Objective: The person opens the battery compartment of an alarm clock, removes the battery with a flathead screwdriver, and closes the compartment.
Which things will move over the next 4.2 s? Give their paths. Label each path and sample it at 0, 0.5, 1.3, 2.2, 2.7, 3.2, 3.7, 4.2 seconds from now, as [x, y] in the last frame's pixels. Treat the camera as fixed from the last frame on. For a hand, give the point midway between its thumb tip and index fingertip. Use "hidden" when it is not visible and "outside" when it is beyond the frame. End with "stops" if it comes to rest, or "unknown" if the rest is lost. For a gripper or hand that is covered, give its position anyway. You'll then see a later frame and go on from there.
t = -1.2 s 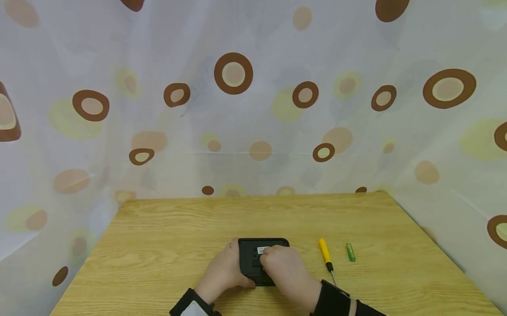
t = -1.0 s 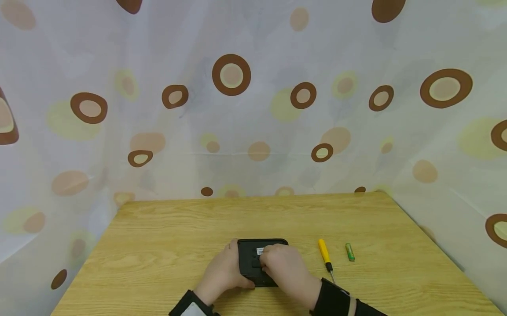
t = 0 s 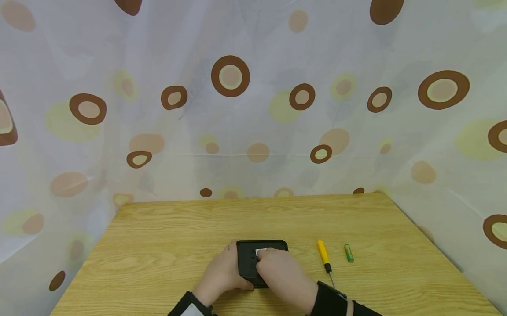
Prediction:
right hand: [269, 266] [267, 266] [268, 266] [276, 242] [282, 243] [284, 251] [286, 256] [286, 256]

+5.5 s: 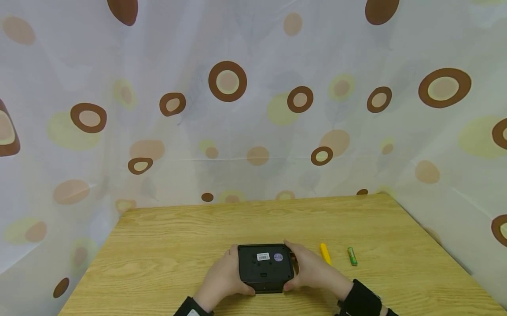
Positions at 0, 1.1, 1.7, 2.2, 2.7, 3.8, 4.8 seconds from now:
black alarm clock: [265, 269] [265, 267] [263, 265] [262, 265] [261, 256] [278, 249] [270, 242]
left hand: [255, 266] [253, 261] [268, 253] [269, 258] [266, 251] [277, 241] [263, 236]
right hand: [288, 260] [287, 259] [284, 253] [284, 254] [295, 235] [282, 253] [297, 238]

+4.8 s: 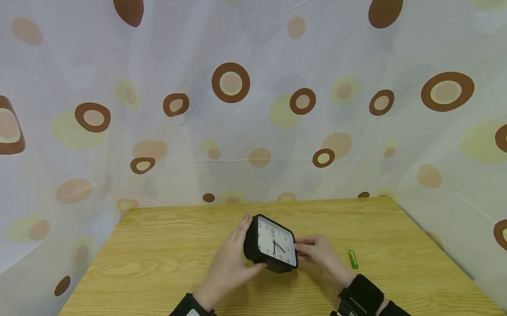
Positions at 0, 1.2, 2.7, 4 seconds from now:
black alarm clock: [271, 243] [267, 248] [265, 251] [263, 245]
left hand: [264, 238] [257, 247] [255, 251] [253, 242]
right hand: [298, 240] [294, 237] [286, 257] [283, 250]

